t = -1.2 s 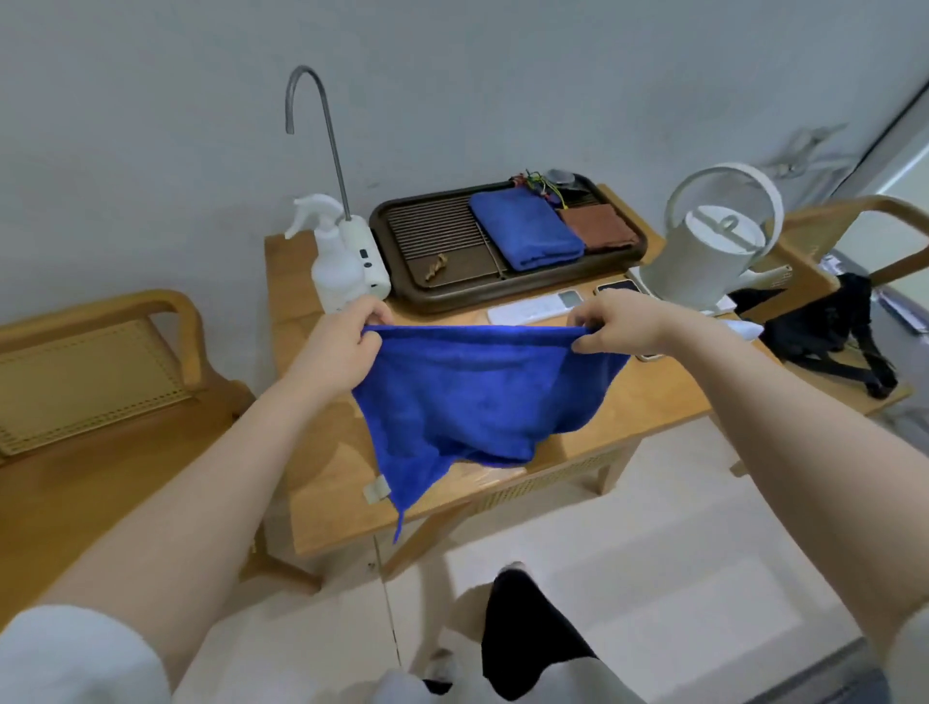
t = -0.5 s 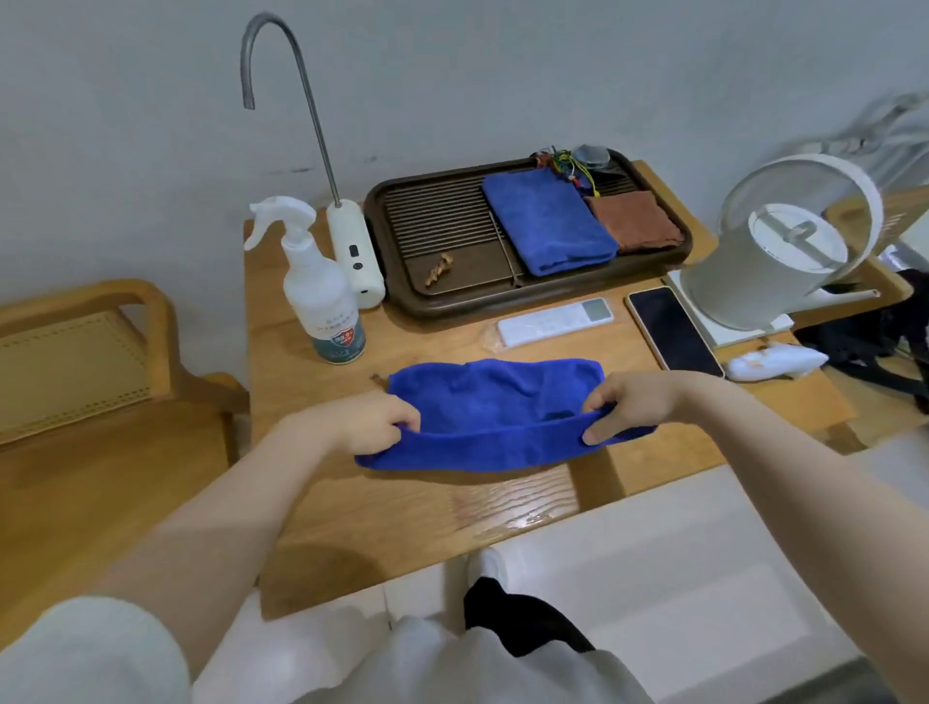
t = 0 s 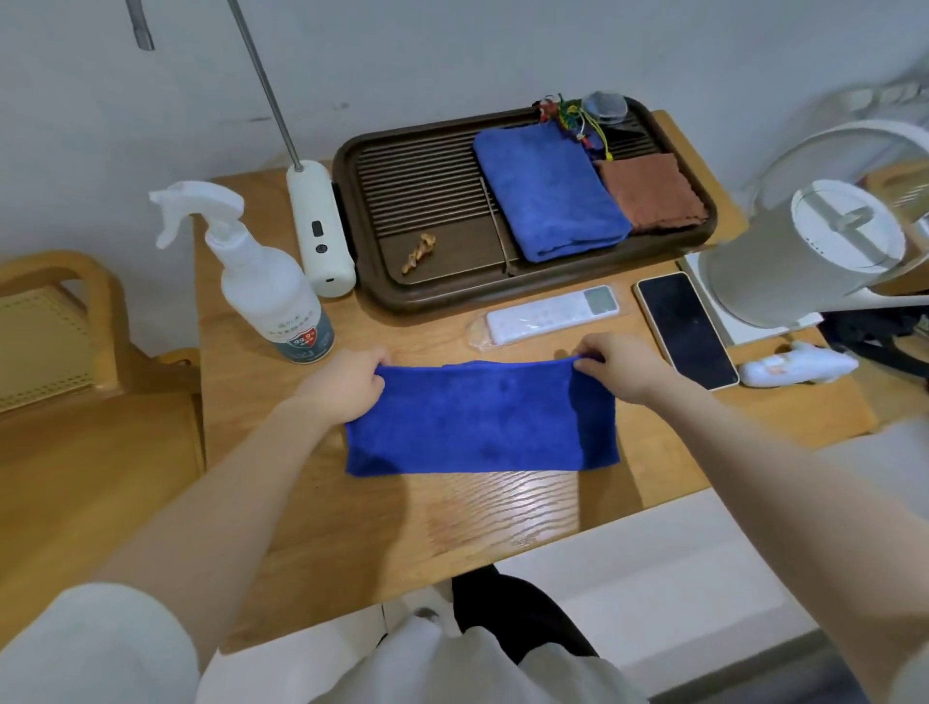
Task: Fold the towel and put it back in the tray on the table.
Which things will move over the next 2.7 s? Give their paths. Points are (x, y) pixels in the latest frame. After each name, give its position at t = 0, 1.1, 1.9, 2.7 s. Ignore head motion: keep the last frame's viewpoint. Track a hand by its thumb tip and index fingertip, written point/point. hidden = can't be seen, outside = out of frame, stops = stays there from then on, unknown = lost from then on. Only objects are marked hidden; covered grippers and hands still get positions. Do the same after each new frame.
dark blue towel: (482, 418) (425, 416) (419, 409) (523, 332)
left hand: (375, 372)/(393, 375) (379, 355)/(429, 373) (398, 396)/(386, 396) (524, 322)/(530, 310)
right hand: (577, 360)/(574, 364) (413, 370)/(422, 335) (458, 411)/(465, 409) (555, 319)/(545, 297)

